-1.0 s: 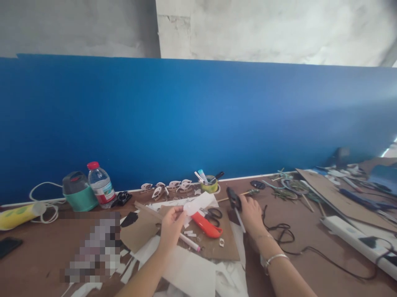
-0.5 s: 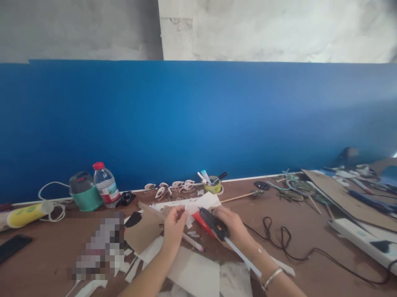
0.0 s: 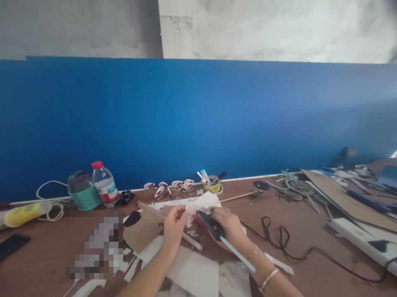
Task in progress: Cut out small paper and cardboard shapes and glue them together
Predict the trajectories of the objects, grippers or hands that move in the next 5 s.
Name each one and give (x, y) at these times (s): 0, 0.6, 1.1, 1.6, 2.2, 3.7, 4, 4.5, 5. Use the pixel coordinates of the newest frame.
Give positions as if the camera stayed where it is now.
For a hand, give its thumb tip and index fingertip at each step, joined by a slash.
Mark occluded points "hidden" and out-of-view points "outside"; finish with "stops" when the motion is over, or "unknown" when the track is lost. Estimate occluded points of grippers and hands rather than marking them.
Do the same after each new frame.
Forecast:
black hot glue gun: (210, 224) (210, 225) (210, 223) (211, 223) (217, 215) (233, 206) stops
small white paper strip: (198, 205) (198, 205) (199, 205) (199, 204) (197, 206) (195, 206) (195, 205) (196, 209) (197, 213)
right hand: (211, 228)/(213, 229) (210, 228)/(213, 229) (212, 228)/(214, 228) (215, 227)/(214, 227) (221, 216)/(220, 218) (208, 236)/(204, 238) (207, 238)/(203, 241) (212, 212)/(208, 215) (209, 216)/(205, 212)

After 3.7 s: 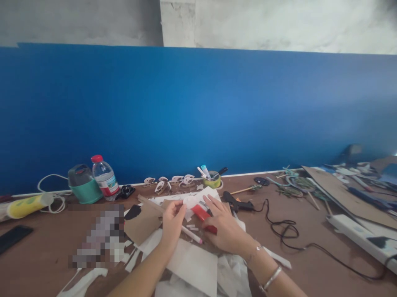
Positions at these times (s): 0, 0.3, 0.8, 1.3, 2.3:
left hand: (186, 204)/(186, 203) (186, 204)/(185, 203) (188, 206)/(189, 205) (193, 209)/(193, 208) (193, 209)/(192, 208)
right hand: (208, 230)/(203, 232) (206, 232)/(203, 234) (212, 207)/(207, 210) (209, 211)/(205, 207) (210, 211)/(206, 207)

